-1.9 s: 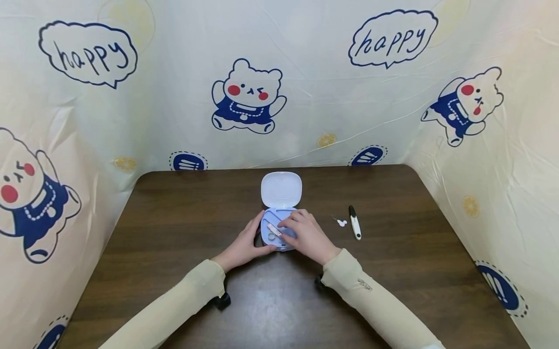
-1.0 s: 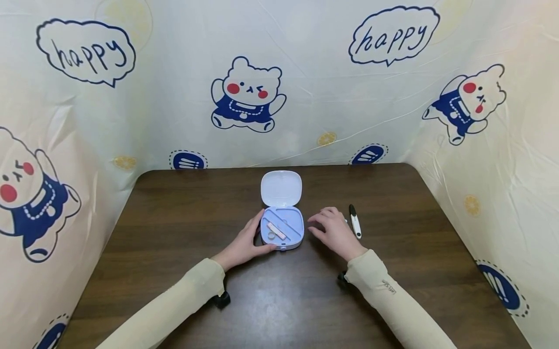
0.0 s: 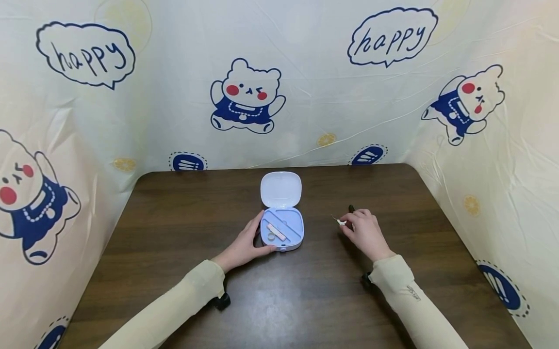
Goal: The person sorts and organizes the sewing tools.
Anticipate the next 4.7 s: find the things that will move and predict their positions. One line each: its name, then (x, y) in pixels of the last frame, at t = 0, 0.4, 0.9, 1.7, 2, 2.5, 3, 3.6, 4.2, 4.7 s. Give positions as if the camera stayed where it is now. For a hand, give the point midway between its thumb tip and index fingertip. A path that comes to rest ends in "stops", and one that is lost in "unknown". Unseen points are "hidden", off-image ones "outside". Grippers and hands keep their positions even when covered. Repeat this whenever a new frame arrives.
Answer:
black and white thread snips: (352, 209) (352, 209) (355, 222) (353, 222) (351, 222) (345, 222) (338, 223) (328, 224) (320, 224) (315, 224)
right hand: (333, 225) (344, 227) (351, 232) (355, 234) (354, 234) (349, 233) (342, 234) (334, 235) (326, 234) (319, 233)

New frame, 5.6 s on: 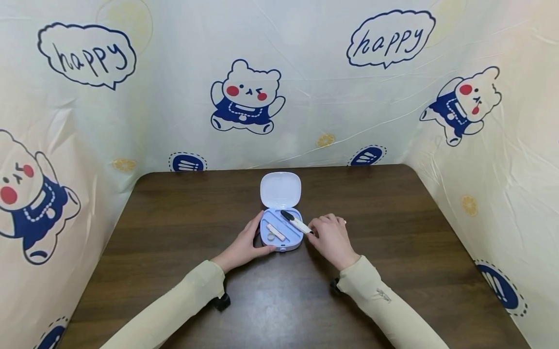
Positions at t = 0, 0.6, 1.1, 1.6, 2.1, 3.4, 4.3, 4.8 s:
black and white thread snips: (296, 222) (287, 224) stops
right hand: (301, 233) (292, 234) (286, 235) (285, 236) (287, 236) (316, 226) (334, 225) (335, 225)

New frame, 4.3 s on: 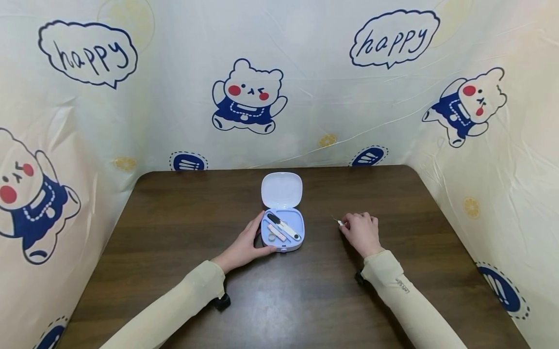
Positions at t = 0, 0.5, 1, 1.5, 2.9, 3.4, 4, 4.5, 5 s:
pair of small white buttons: (341, 223) (341, 223) (341, 224) (340, 225) (320, 220) (306, 219) (297, 217) stops
right hand: (335, 226) (336, 226) (336, 227) (335, 227) (314, 221) (300, 220) (289, 219) (285, 218) (284, 218)

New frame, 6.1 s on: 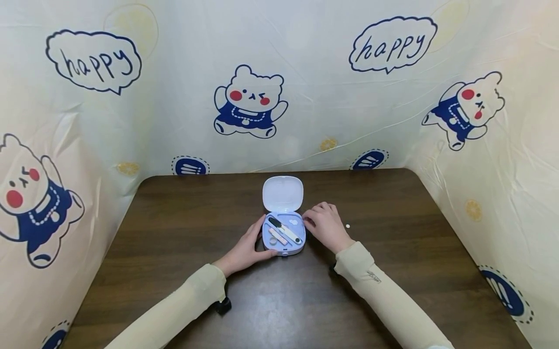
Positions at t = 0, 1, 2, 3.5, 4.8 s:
single small white button: (348, 226) hidden (347, 226) (343, 225) (301, 222)
right hand: (296, 221) (333, 222) (340, 227) (337, 223) (295, 225)

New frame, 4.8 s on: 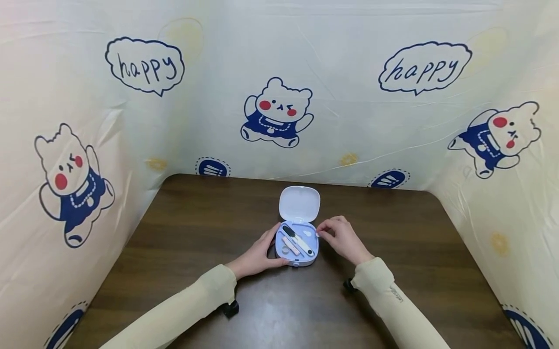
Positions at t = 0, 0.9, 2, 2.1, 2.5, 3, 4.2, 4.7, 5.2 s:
light blue sewing box lid: (300, 205) (300, 205) (300, 205) (300, 205) (299, 205) (299, 208) (298, 231) (297, 238) (297, 239)
right hand: (311, 235) (301, 240) (312, 202) (311, 199) (309, 195) (309, 200) (304, 240) (301, 251) (300, 249)

